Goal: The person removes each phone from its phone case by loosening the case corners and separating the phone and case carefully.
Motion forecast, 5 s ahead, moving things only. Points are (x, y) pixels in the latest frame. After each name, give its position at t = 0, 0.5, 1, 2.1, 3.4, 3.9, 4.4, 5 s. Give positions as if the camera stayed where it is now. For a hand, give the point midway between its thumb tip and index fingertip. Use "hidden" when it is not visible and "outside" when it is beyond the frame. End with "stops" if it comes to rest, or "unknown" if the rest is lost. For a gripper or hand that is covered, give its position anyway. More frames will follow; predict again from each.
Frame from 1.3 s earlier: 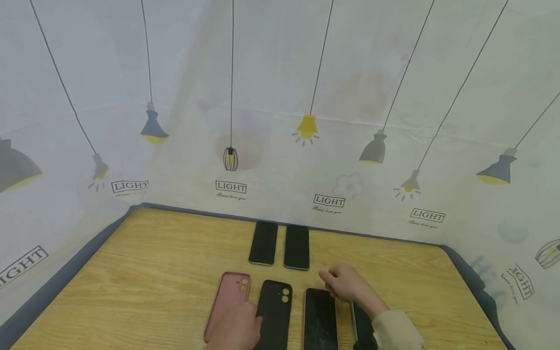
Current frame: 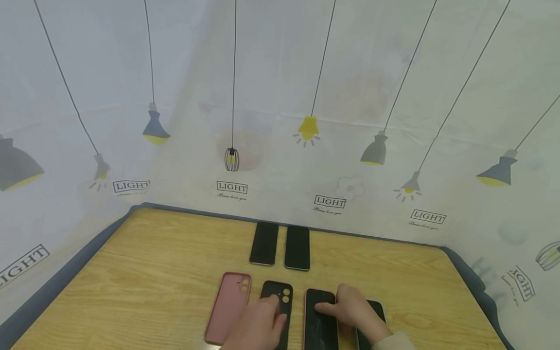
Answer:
black smartphone: (321, 322) (321, 322) (320, 321) (310, 307) (304, 300) stops
pink phone case: (321, 322) (321, 322) (320, 321) (310, 308) (304, 301) stops
left hand: (285, 311) (288, 312) (288, 311) (294, 302) (299, 304) (300, 305) (300, 301) (300, 300)
right hand: (324, 305) (323, 302) (324, 302) (321, 275) (313, 267) (317, 266) stops

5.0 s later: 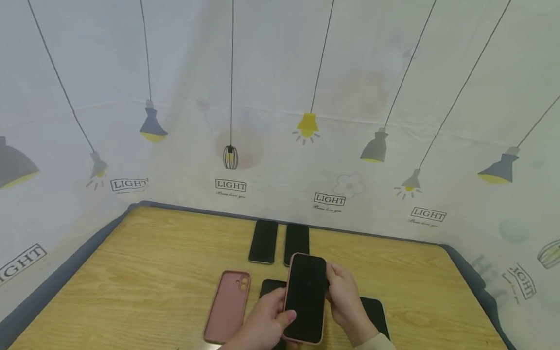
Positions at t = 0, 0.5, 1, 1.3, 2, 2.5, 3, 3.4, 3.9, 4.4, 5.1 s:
black smartphone: (305, 297) (301, 293) (296, 291) (295, 289) (300, 292) (298, 292) (295, 289) (296, 290) (299, 289) (301, 291) (300, 286)
pink phone case: (304, 297) (300, 294) (295, 291) (294, 290) (299, 293) (297, 292) (294, 290) (296, 290) (298, 290) (300, 290) (296, 287)
left hand: (299, 299) (294, 299) (289, 291) (289, 291) (292, 292) (290, 291) (288, 288) (289, 288) (291, 287) (293, 288) (290, 283)
right hand: (318, 261) (312, 262) (302, 290) (300, 302) (300, 315) (301, 315) (301, 316) (310, 326) (309, 327) (300, 321) (306, 312)

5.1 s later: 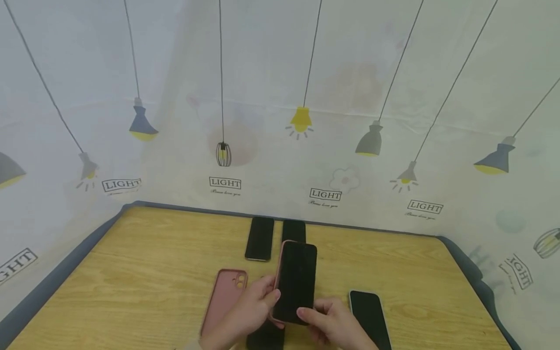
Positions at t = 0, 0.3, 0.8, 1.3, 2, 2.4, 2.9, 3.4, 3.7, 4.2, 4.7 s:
black smartphone: (296, 283) (297, 281) (298, 280) (304, 276) (320, 267) (327, 262) (336, 254) (336, 250) (334, 250) (332, 249) (330, 247)
pink phone case: (292, 284) (293, 284) (293, 284) (293, 285) (300, 295) (303, 298) (303, 302) stops
left hand: (286, 280) (286, 283) (287, 284) (286, 286) (293, 295) (296, 300) (296, 306) stops
right hand: (302, 309) (305, 304) (308, 300) (315, 298) (330, 288) (336, 283) (344, 272) (344, 266) (341, 263) stops

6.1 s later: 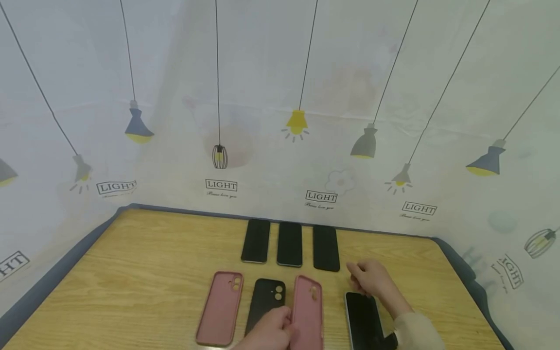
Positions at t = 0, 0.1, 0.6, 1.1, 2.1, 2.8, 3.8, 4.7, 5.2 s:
smartphone with light edges: (364, 323) (364, 323) (364, 323) (364, 323) (364, 323) (361, 319) (324, 304) (314, 303) (313, 303)
light blue phone case: (364, 323) (364, 323) (364, 323) (364, 323) (364, 323) (361, 320) (324, 305) (314, 304) (313, 304)
left hand: (297, 318) (298, 318) (301, 323) (297, 324) (297, 314) (297, 310) (309, 309) (308, 312) (306, 312)
right hand: (349, 269) (349, 270) (357, 277) (368, 294) (362, 306) (363, 289) (332, 268) (324, 265) (329, 266)

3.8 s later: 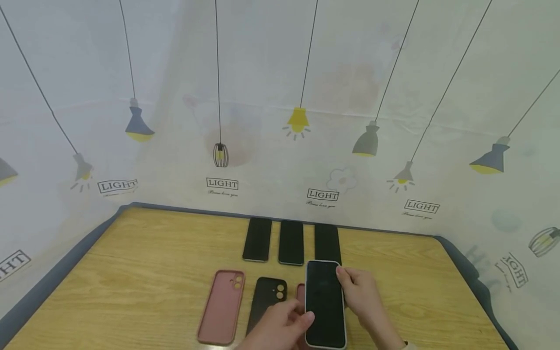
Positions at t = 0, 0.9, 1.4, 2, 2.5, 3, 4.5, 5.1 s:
smartphone with light edges: (326, 303) (316, 302) (315, 302) (317, 300) (317, 298) (309, 292) stops
light blue phone case: (326, 304) (316, 303) (315, 303) (317, 301) (317, 299) (309, 293) stops
left hand: (310, 307) (310, 312) (308, 312) (310, 306) (310, 304) (301, 300) stops
right hand: (333, 267) (326, 264) (331, 264) (332, 261) (330, 258) (316, 270) (303, 313) (305, 313)

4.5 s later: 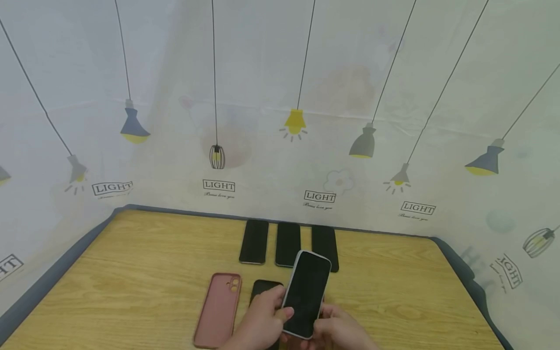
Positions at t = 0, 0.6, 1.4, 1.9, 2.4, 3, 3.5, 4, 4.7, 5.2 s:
smartphone with light edges: (306, 294) (304, 293) (299, 289) (300, 290) (301, 291) (302, 288) (307, 288) (315, 285) (327, 282) (339, 278)
left hand: (296, 299) (296, 300) (292, 295) (292, 294) (294, 296) (296, 297) (297, 300) (296, 302) (299, 308) (303, 312)
right hand: (300, 316) (302, 315) (309, 321) (302, 316) (298, 310) (305, 307) (315, 306) (322, 304) (335, 302) (347, 297)

